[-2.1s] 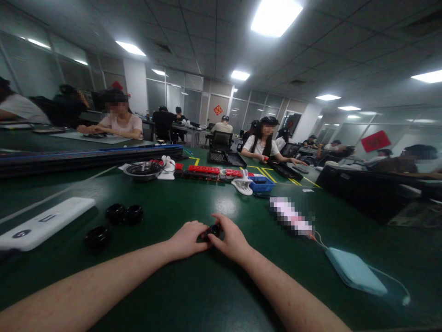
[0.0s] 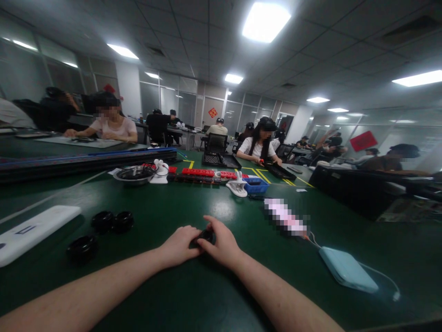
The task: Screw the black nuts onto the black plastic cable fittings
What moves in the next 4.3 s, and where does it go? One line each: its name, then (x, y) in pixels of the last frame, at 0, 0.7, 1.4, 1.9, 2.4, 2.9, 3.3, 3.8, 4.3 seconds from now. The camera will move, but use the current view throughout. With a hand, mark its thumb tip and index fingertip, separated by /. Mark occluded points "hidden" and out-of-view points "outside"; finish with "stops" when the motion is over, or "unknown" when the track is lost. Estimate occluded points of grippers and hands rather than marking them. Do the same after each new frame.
black plastic cable fitting: (198, 241) (198, 241) (199, 242) (174, 247) (138, 254) (83, 265) hidden hidden hidden
black plastic nut: (207, 236) (206, 237) (218, 220) (217, 222) (208, 231) (136, 252) (94, 242) hidden hidden
left hand: (204, 249)/(201, 246) (205, 248)/(200, 246) (204, 251)/(202, 243) (151, 254)/(150, 246) (126, 268)/(126, 255) (75, 224)/(71, 228) (49, 232)/(39, 235) (71, 223)/(72, 215) (73, 221)/(81, 216)
right hand: (202, 241)/(204, 217) (202, 241)/(206, 217) (215, 227)/(218, 208) (213, 227)/(216, 209) (206, 235)/(204, 218) (135, 259)/(134, 223) (93, 252)/(91, 216) (92, 248)/(117, 213) (89, 255)/(106, 223)

